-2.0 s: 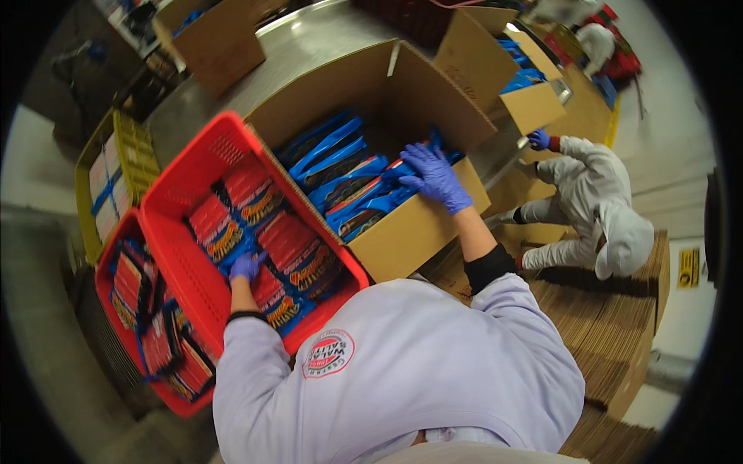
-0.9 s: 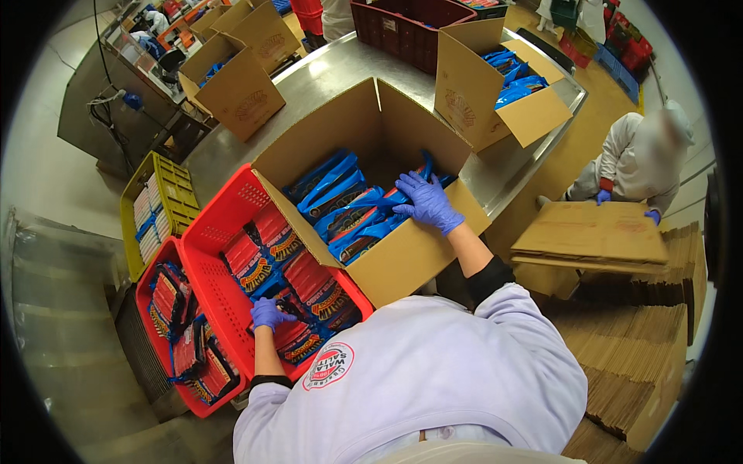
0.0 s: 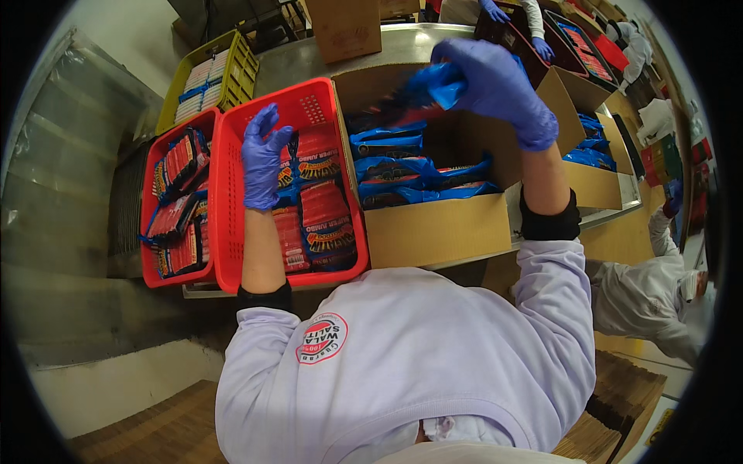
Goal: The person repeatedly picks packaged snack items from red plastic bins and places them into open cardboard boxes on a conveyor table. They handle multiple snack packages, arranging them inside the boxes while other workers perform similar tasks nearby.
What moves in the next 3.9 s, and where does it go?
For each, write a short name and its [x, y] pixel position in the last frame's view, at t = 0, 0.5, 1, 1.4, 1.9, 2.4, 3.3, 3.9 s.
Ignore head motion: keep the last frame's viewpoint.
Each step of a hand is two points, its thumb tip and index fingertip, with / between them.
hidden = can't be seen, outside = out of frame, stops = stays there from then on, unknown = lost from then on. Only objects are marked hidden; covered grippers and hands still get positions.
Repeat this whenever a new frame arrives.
blue and red snack pack: [406, 99] [437, 175] [457, 167] stops
blue and red snack pack: [329, 224] [329, 224] [329, 224] [295, 180] [337, 76] [446, 135] [452, 146] [452, 146]
left hand: [290, 126]/[273, 108] [318, 209]/[314, 217] [318, 211]/[316, 210] [312, 195]/[302, 188] [298, 107]/[267, 85] [362, 152]/[347, 137] [301, 139]/[313, 143] [268, 181]/[271, 195]
right hand: [448, 95]/[438, 56] [445, 171]/[444, 156] [435, 191]/[445, 175] [404, 188]/[406, 170] [386, 125]/[376, 95] [445, 136]/[442, 131] [428, 219]/[454, 185] unknown

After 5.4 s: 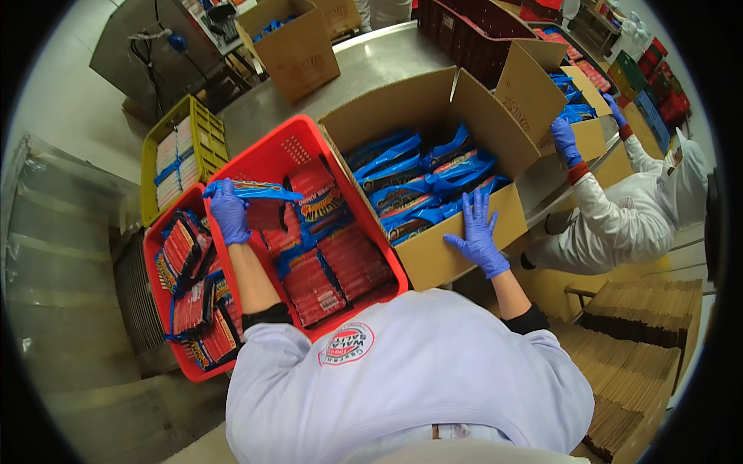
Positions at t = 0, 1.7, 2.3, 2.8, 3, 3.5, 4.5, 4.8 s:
blue and red snack pack: [255, 202] [435, 142] hidden hidden hidden hidden hidden hidden
blue and red snack pack: [316, 193] [316, 193] [316, 193] [316, 197] [296, 184] [519, 173] [429, 125] [444, 120]
left hand: [226, 184]/[229, 189] [252, 240]/[257, 239] [308, 214]/[303, 228] [294, 205]/[298, 203] [272, 176]/[266, 167] [363, 152]/[371, 115] [374, 214]/[337, 184] [369, 229]/[364, 222]
right hand: [443, 237]/[464, 195] [434, 155]/[423, 138] [449, 228]/[461, 198] [445, 225]/[457, 193] [439, 225]/[449, 190] [348, 201]/[384, 123] [405, 138]/[399, 118] [439, 153]/[431, 137]

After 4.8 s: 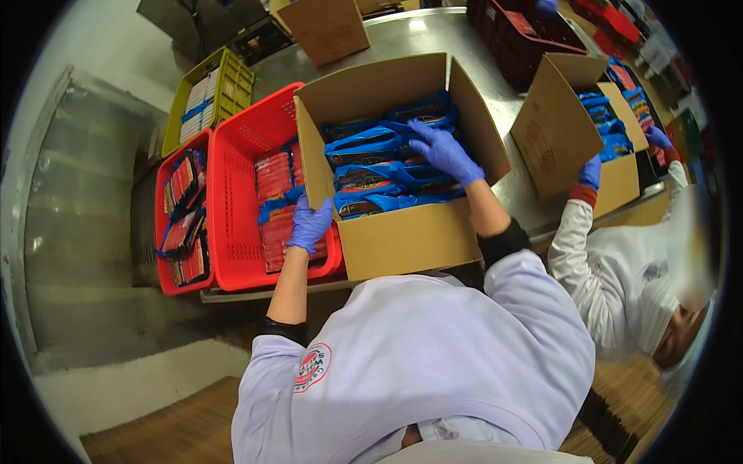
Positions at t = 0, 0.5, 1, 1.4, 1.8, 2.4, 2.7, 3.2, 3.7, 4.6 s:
blue and red snack pack: [420, 111] [420, 111] [414, 112] [409, 108] [418, 85] hidden hidden hidden hidden hidden
open cardboard box of snack packs: [397, 166] [400, 160] [407, 153] [415, 156] [424, 139] [430, 20] stops
left hand: [329, 199]/[327, 191] [335, 192]/[333, 184] [349, 189]/[341, 168] [354, 192]/[328, 148] [394, 162]/[407, 122] [340, 95]/[342, 75] [304, 178]/[305, 163] [334, 198]/[333, 161] [316, 187]/[321, 155] [294, 204]/[301, 180]
right hand: [415, 143]/[414, 126] [502, 224]/[535, 217] [440, 241]/[484, 255] [414, 243]/[427, 231] [432, 212]/[442, 203] [477, 86]/[475, 82] [486, 217]/[484, 217] [433, 339]/[439, 344] [438, 360]/[439, 364] [449, 352]/[455, 367]

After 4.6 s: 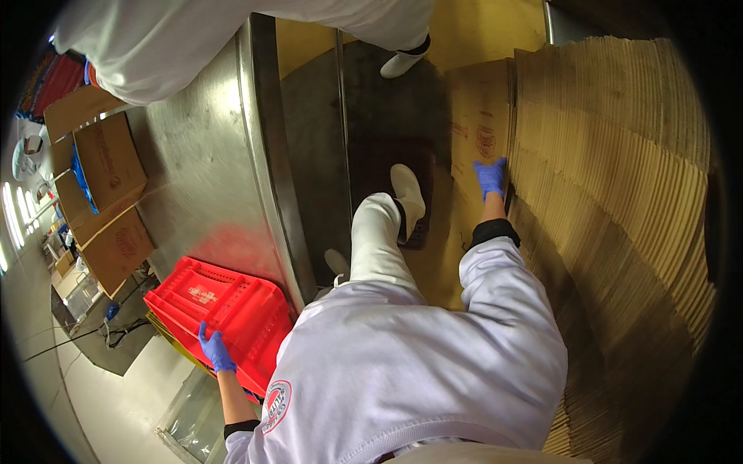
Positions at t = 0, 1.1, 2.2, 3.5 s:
empty folding cardboard box: [481, 133] [518, 107] [30, 205] [103, 310]
left hand: [218, 334]/[202, 321] [233, 317]/[219, 309] [240, 302]/[221, 290] [138, 355]/[129, 348]
right hand: [479, 162]/[507, 158] [540, 129]/[545, 129] [140, 317]/[130, 294] [100, 313]/[69, 285]

